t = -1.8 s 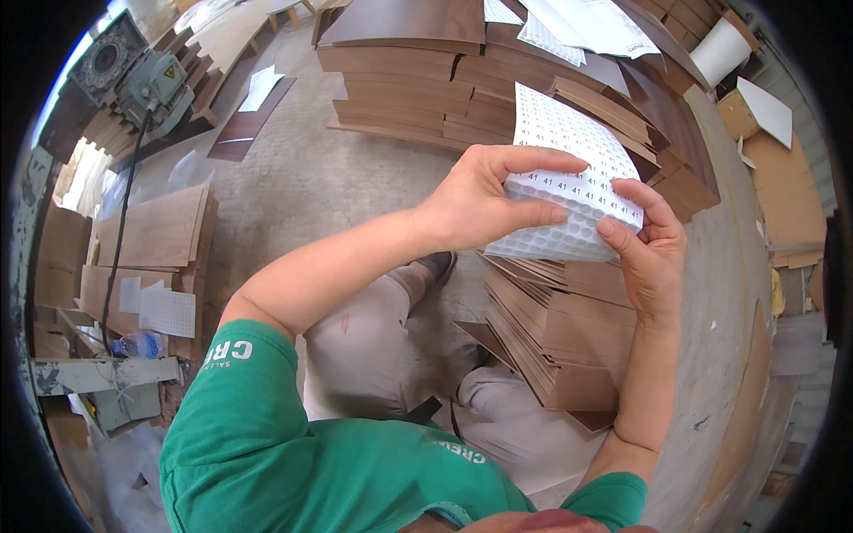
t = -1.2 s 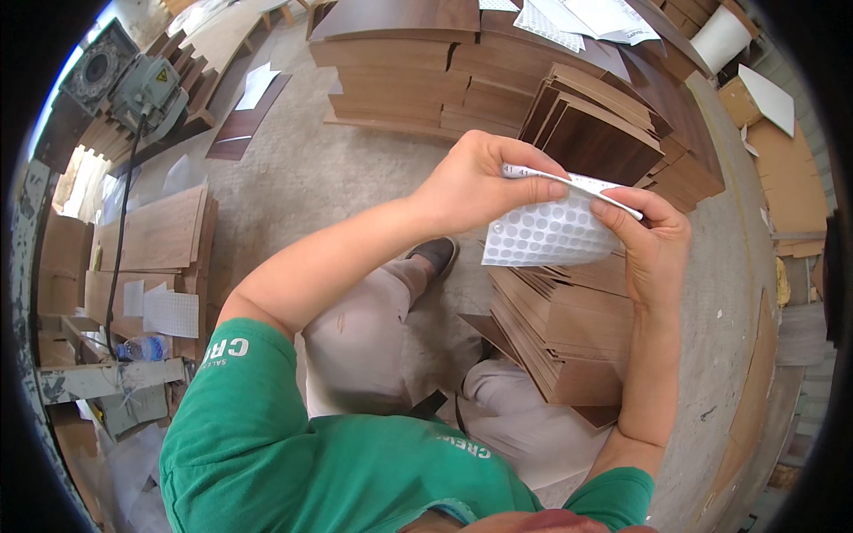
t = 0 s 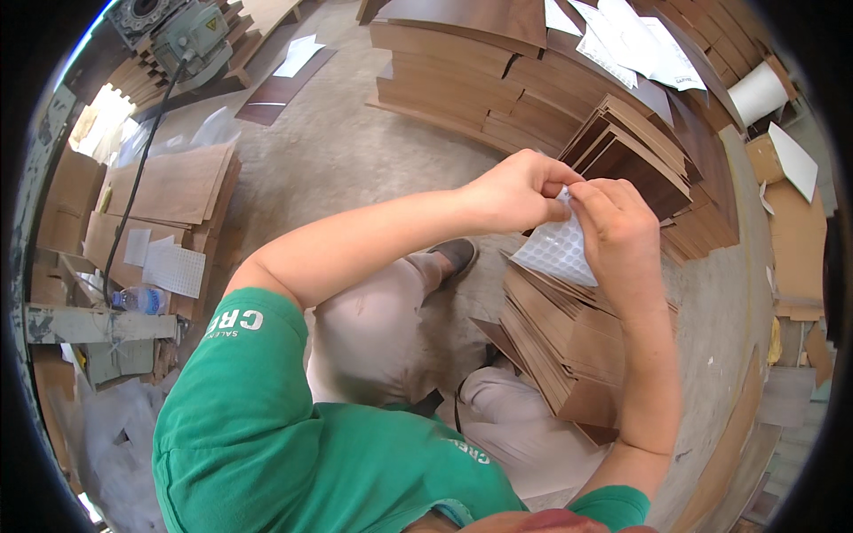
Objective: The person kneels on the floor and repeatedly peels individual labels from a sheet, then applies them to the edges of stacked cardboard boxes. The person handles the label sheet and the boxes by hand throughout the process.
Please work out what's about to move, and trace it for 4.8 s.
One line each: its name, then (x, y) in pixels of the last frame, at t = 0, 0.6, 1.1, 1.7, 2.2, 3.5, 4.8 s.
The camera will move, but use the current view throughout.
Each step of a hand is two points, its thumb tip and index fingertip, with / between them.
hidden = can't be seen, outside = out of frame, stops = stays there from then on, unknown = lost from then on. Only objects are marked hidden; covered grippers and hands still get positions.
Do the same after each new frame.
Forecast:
white sheet of round labels: (554, 247) (558, 158) (508, 58) (531, 92) (532, 113) (536, 118) (540, 120)
bunch of dark brown panels: (633, 173) (633, 173) (633, 173) (635, 216) (634, 214) stops
left hand: (563, 214)/(581, 194) (540, 150)/(538, 110) (591, 130)/(552, 80) (612, 144)/(578, 121) (609, 136)/(586, 127) (612, 146)/(588, 133) (610, 158)/(589, 134)
right hand: (585, 208)/(578, 189) (636, 174)/(629, 169) (637, 183)/(644, 187) (647, 198)/(656, 176) (652, 213)/(656, 191) (657, 208)/(663, 187) (676, 188)/(685, 186)

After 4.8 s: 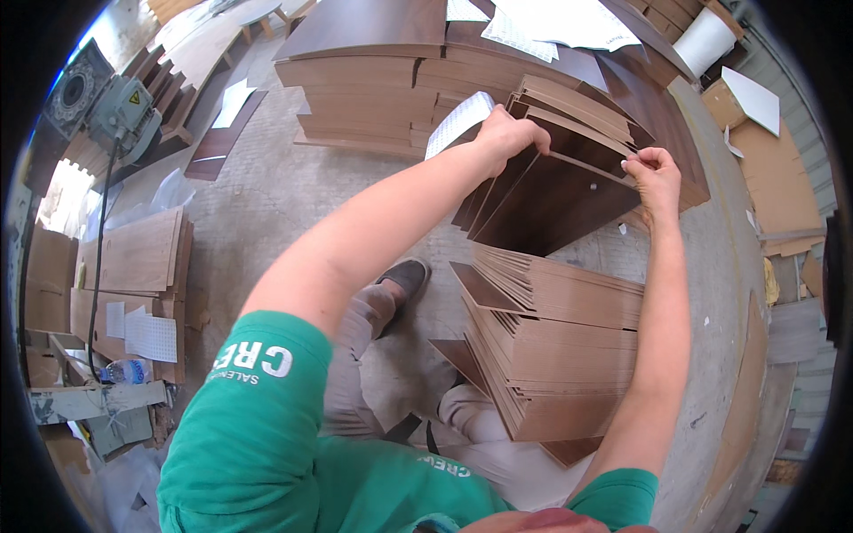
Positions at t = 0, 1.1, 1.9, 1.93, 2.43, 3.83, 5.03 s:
white sheet of round labels: (457, 123) (447, 125) (516, 162) (519, 163) (533, 211) (492, 233) (370, 73)
left hand: (540, 144)/(515, 124) (536, 163)/(487, 120) (507, 195)/(540, 154) (508, 196)/(540, 154) (514, 226)/(552, 164) (504, 210)/(518, 179) (427, 119)/(415, 71)
right hand: (625, 160)/(634, 155) (615, 203)/(620, 200) (576, 205)/(592, 181) (579, 204)/(594, 180) (576, 223)/(595, 179) (526, 206)/(524, 190) (590, 164)/(592, 162)

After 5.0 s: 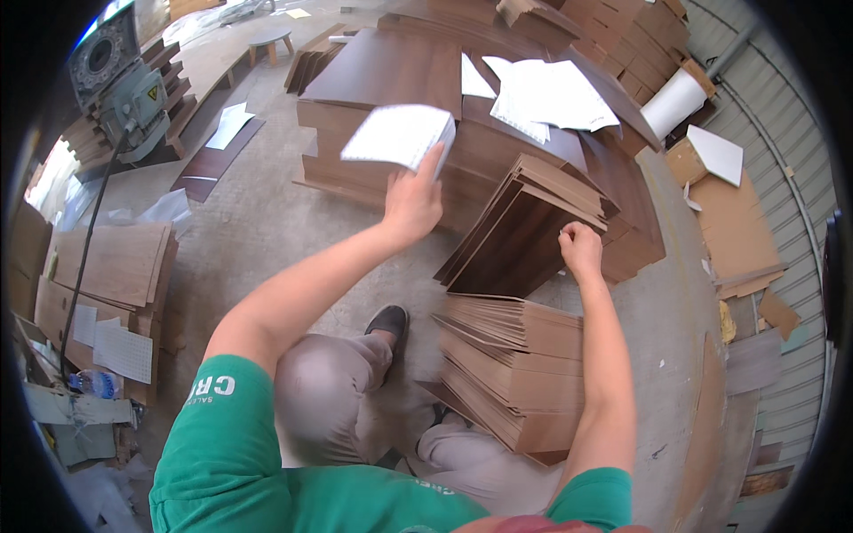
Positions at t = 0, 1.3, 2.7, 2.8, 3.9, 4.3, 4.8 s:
white sheet of round labels: (399, 136) (455, 140) (455, 140) (458, 141) (441, 171) (444, 189) (504, 260)
bunch of dark brown panels: (522, 247) (523, 250) (521, 248) (524, 250) (523, 242) (526, 264) hidden
left hand: (440, 186)/(438, 143) (523, 187)/(471, 161) (519, 190)/(475, 165) (519, 190)/(475, 165) (521, 188)/(472, 159) (519, 227)/(477, 178) (505, 280)/(521, 250)
right hand: (563, 232)/(565, 229) (572, 231)/(576, 214) (570, 225)/(574, 219) (570, 225)/(578, 220) (568, 221)/(574, 211) (582, 244)/(586, 254) (553, 282)/(565, 242)

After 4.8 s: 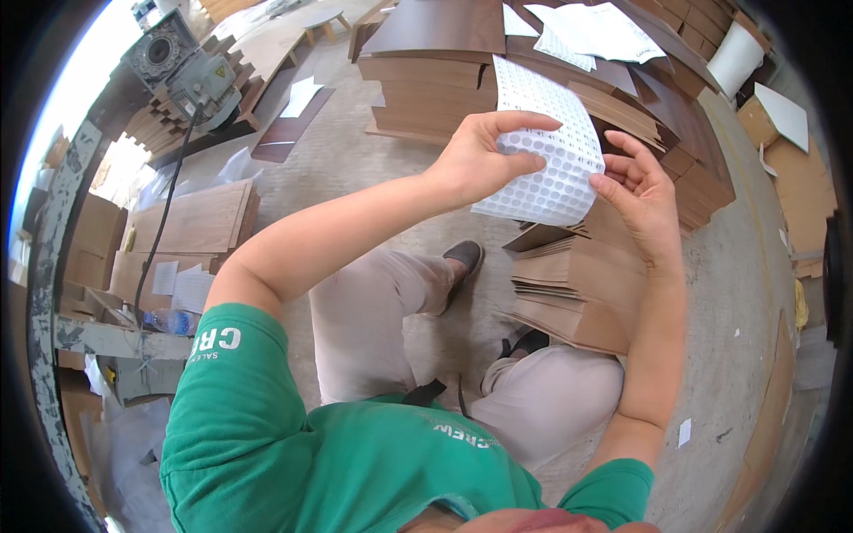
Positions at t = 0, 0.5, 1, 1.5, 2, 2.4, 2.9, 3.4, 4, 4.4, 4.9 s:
white sheet of round labels: (546, 149) (542, 195) (524, 200) (495, 117) (504, 71) (493, 88) (492, 96) (490, 89) (495, 80) (492, 77) (492, 70)
bunch of dark brown panels: hidden (599, 140) (599, 140) (599, 140) (599, 140) (582, 152) (581, 154) (579, 146) hidden hidden hidden
left hand: (547, 163)/(560, 137) (549, 165)/(548, 153) (531, 165)/(531, 158) (489, 123)/(504, 107) (584, 112)/(527, 82) (584, 114)/(533, 90) (579, 129)/(536, 95) (570, 112)/(519, 73) (581, 111)/(525, 72) (583, 114)/(532, 73) (574, 113)/(520, 78)
right hand: (598, 170)/(608, 137) (600, 178)/(606, 166) (571, 181)/(562, 158) (599, 138)/(593, 137) (605, 145)/(613, 146) (633, 126)/(638, 128) (624, 126)/(629, 122) (622, 128)/(625, 124) (612, 146)/(614, 135) (629, 140)/(635, 131) (633, 145)/(635, 136)

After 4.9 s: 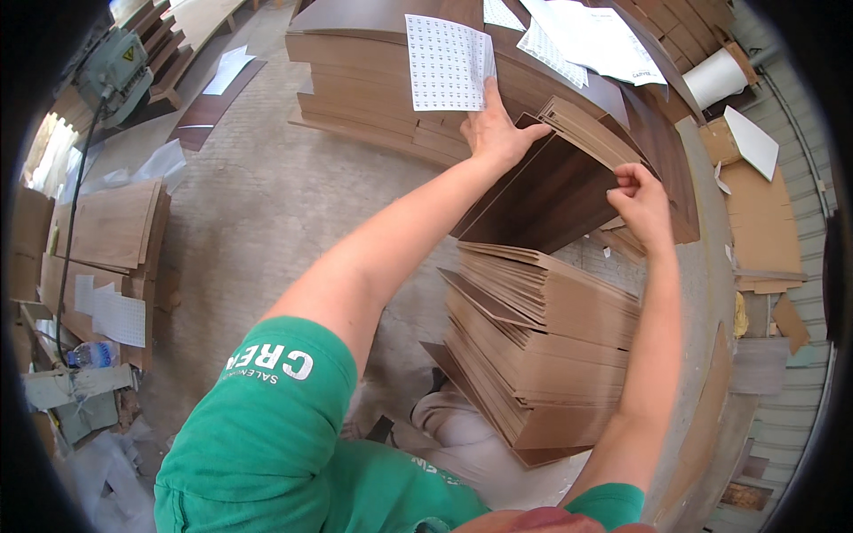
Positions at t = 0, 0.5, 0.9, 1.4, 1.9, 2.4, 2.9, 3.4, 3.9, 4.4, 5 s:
white sheet of round labels: (449, 64) (456, 84) (454, 75) (453, 76) (366, 88) (492, 134) (536, 126) (504, 193) (509, 184) (495, 220) (474, 236)
bunch of dark brown panels: (546, 200) (547, 207) (542, 202) (529, 194) (529, 190) hidden hidden hidden hidden hidden hidden
left hand: (545, 133)/(484, 78) (558, 136)/(500, 85) (557, 145)/(503, 83) (545, 132)/(500, 67) (460, 154)/(433, 92) (474, 148)/(489, 101) (532, 193)/(541, 117) (514, 153)/(502, 146) (484, 131)/(486, 125) (505, 175)/(507, 153) (482, 193)/(494, 169)
right hand: (611, 188)/(613, 176) (599, 177)/(612, 163) (600, 205)/(608, 175) (587, 200)/(601, 167) (587, 198)/(594, 157) (606, 165)/(605, 168) (574, 182)/(582, 126) (571, 167)/(563, 158) (592, 158)/(575, 155) (541, 170)/(541, 148) (494, 199)/(491, 183)

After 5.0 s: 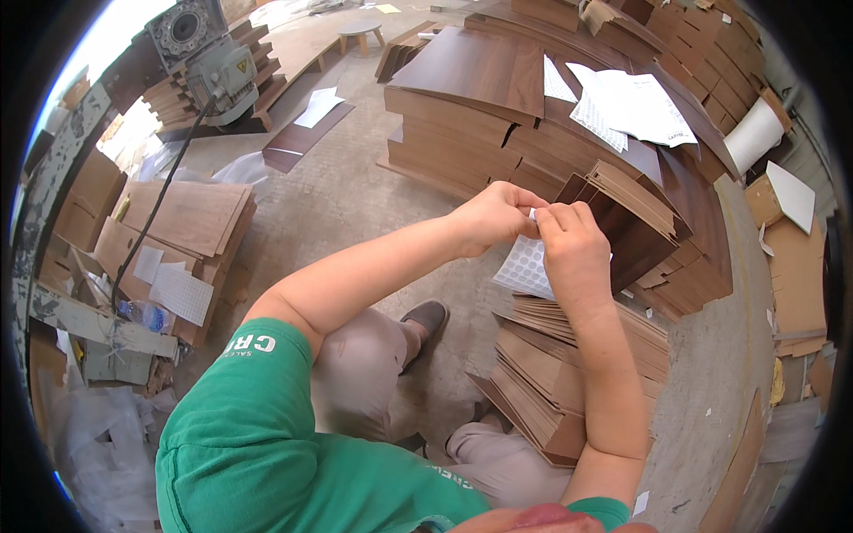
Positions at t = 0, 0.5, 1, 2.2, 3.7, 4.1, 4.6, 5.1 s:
white sheet of round labels: (530, 264) (546, 195) (553, 123) (561, 148) (558, 143) (566, 143) (571, 140) (571, 153)
dark brown panel: (629, 247) (629, 247) (629, 247) (580, 241) (579, 278) hidden hidden hidden
dark brown panel: hidden hidden hidden hidden (590, 228) (583, 243) (585, 258) hidden
left hand: (538, 231)/(549, 215) (517, 180)/(516, 150) (592, 182)/(562, 135) (591, 183)/(572, 189) (589, 180)/(570, 185) (587, 182)/(572, 192) (589, 194)/(581, 195) (603, 198)/(574, 186)
right hand: (547, 234)/(545, 220) (600, 208)/(597, 202) (622, 231)/(626, 232) (629, 229)/(639, 214) (639, 240)/(635, 221) (630, 222)/(634, 208) (651, 228)/(663, 226) (649, 229)/(659, 217)

